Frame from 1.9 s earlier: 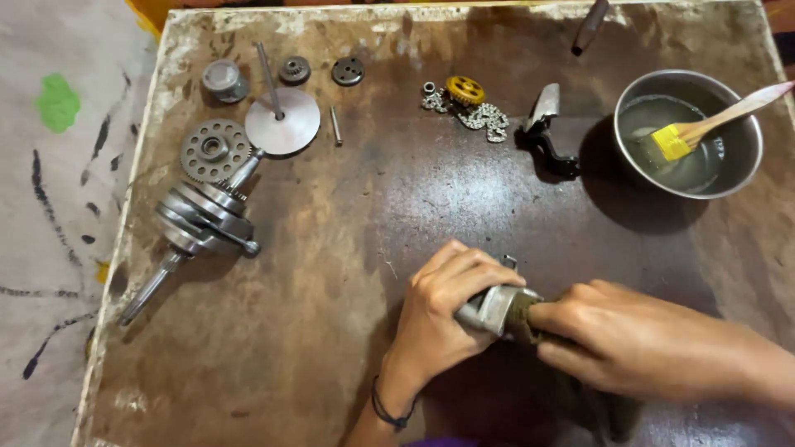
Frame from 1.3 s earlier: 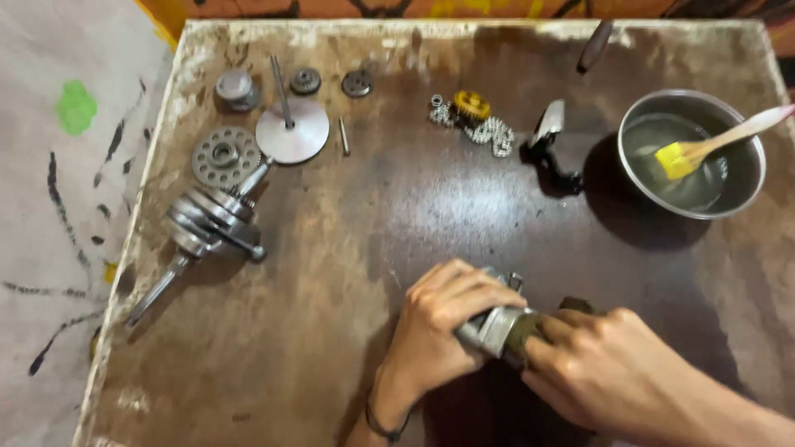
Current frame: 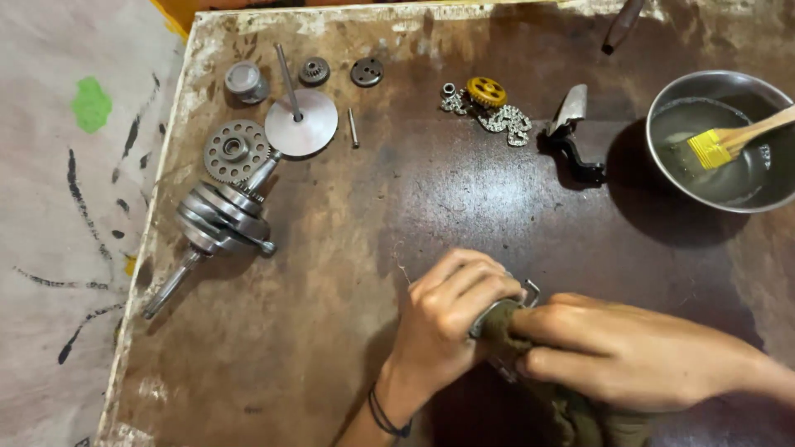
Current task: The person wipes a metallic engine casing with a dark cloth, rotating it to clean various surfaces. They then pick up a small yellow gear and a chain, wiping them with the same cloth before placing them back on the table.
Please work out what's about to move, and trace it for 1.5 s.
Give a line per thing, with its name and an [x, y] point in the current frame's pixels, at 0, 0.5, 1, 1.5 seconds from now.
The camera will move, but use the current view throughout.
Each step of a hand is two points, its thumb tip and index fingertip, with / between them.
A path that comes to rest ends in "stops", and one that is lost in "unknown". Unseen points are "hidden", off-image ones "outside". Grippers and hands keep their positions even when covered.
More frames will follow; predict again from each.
silver metal carburetor: [499, 320] [482, 298] [462, 311] [452, 312]
dark olive cloth: [559, 391] [519, 378] [511, 400] [511, 396]
left hand: [502, 299]/[508, 283] [483, 278]/[474, 259] [463, 280]/[453, 267] [454, 284]/[442, 276]
right hand: [532, 355]/[518, 335] [532, 332]/[514, 319] [540, 347]/[545, 334] [531, 319]/[513, 321]

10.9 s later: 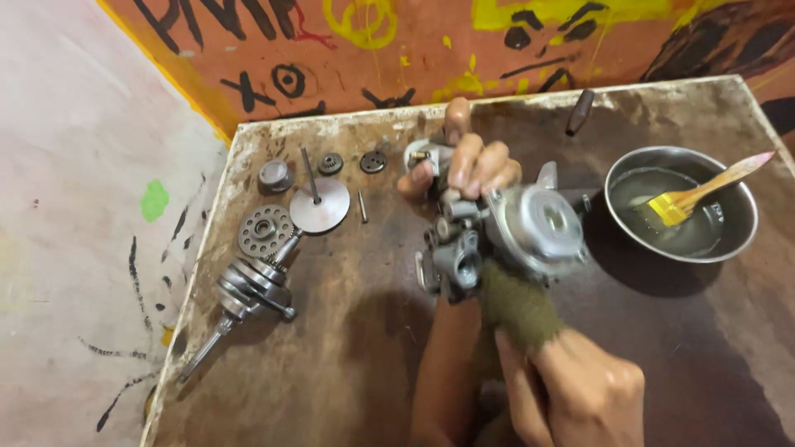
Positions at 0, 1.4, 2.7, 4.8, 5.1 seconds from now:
silver metal carburetor: [484, 223] [454, 187] [468, 197] [456, 217] [452, 224]
dark olive cloth: [512, 323] [535, 233] [547, 271] [555, 299] [549, 303]
left hand: [424, 172]/[452, 134] [368, 102]/[392, 82] [391, 122]/[404, 119] [379, 151]/[401, 128] [371, 154]/[391, 131]
right hand: [504, 324]/[514, 324] [540, 229]/[529, 194] [540, 291]/[530, 256] [559, 359]/[559, 326] [575, 307]/[570, 266]

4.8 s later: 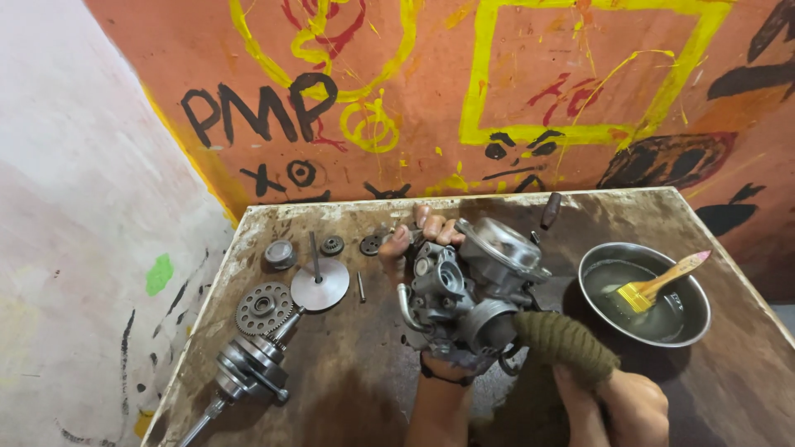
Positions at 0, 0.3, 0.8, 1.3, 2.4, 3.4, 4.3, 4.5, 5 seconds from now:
silver metal carburetor: [465, 292] [464, 297] [468, 300] [464, 296] [449, 294] [463, 284] [480, 295] [483, 301] [477, 287]
dark olive cloth: [553, 366] [549, 368] [559, 371] [524, 384] [526, 369] [539, 364] [562, 356] [565, 366] [550, 349]
left hand: [401, 235]/[420, 218] [398, 238]/[414, 221] [395, 244]/[410, 227] [395, 241]/[411, 222] [373, 241]/[392, 219] [392, 228]/[396, 220] [418, 255]/[392, 240] [424, 265]/[387, 246] [400, 246]/[392, 236]
right hand: [562, 423]/[559, 391] [571, 371]/[564, 335] [570, 367]/[577, 341] [535, 376]/[536, 355] [534, 368]/[554, 325] [569, 355]/[570, 327] [567, 315]/[557, 307] [561, 339]/[558, 311] [538, 343]/[549, 333]

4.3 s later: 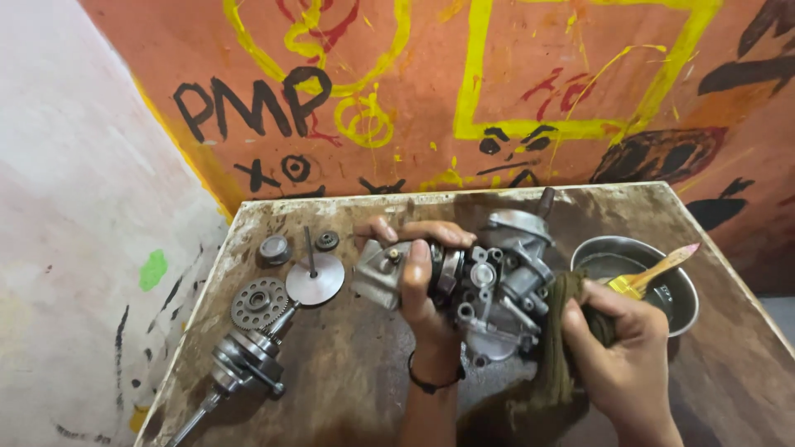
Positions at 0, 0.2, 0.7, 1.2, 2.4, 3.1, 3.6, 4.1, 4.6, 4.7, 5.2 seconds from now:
silver metal carburetor: [482, 286] [486, 292] [478, 278] [477, 270] [466, 283] [510, 261] [458, 308] [469, 319] [467, 329] [467, 333] [455, 325]
dark olive cloth: [562, 348] [565, 357] [550, 340] [550, 328] [508, 364] [542, 336] [516, 352] [535, 361] [509, 384] [508, 388] [502, 387]
left hand: [420, 245]/[393, 231] [426, 256]/[389, 236] [401, 236]/[393, 226] [414, 207]/[431, 209] [405, 223]/[430, 207] [482, 249]/[518, 262] [442, 291]/[475, 289] [436, 298]/[478, 286] [435, 306]/[479, 295] [435, 310]/[478, 298] [429, 302]/[473, 293]
right hand: [568, 307]/[557, 299] [560, 331]/[558, 303] [538, 335]/[549, 325] [576, 291]/[585, 289] [508, 359]/[508, 330] [564, 287]/[553, 285] [501, 358]/[514, 336] [553, 328]/[547, 314] [512, 318]/[508, 311] [515, 313]/[509, 305] [509, 342]/[510, 315]

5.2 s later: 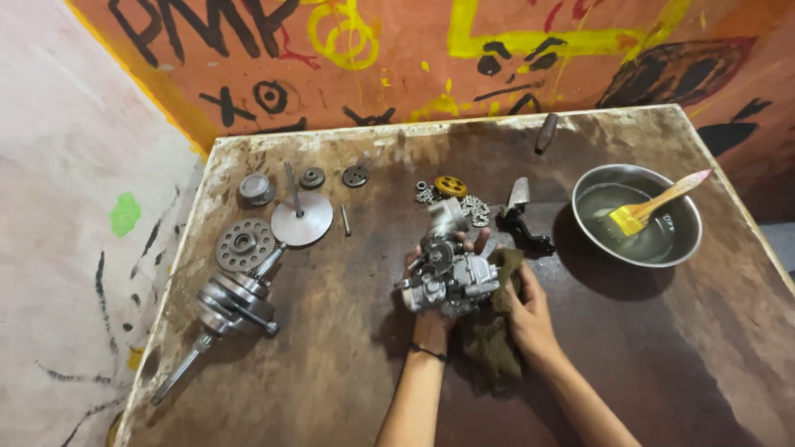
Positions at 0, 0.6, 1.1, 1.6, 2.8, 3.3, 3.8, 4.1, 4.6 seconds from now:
silver metal carburetor: [447, 267] [438, 256] [432, 257] [439, 257] [447, 264] [459, 272] stops
dark olive cloth: [494, 325] [502, 310] [482, 327] [479, 333] [605, 324] [534, 325] stops
left hand: [419, 244]/[466, 233] [405, 245]/[442, 225] [398, 247]/[435, 222] [403, 248]/[435, 226] [406, 248]/[450, 229] [429, 246]/[459, 241] stops
right hand: [503, 282]/[505, 254] [529, 257]/[525, 246] [491, 320]/[498, 312] [483, 337]/[488, 333] [674, 237]/[653, 215] [508, 262]/[499, 248] [512, 266]/[506, 247] [510, 260]/[503, 243] [502, 251]/[490, 223]

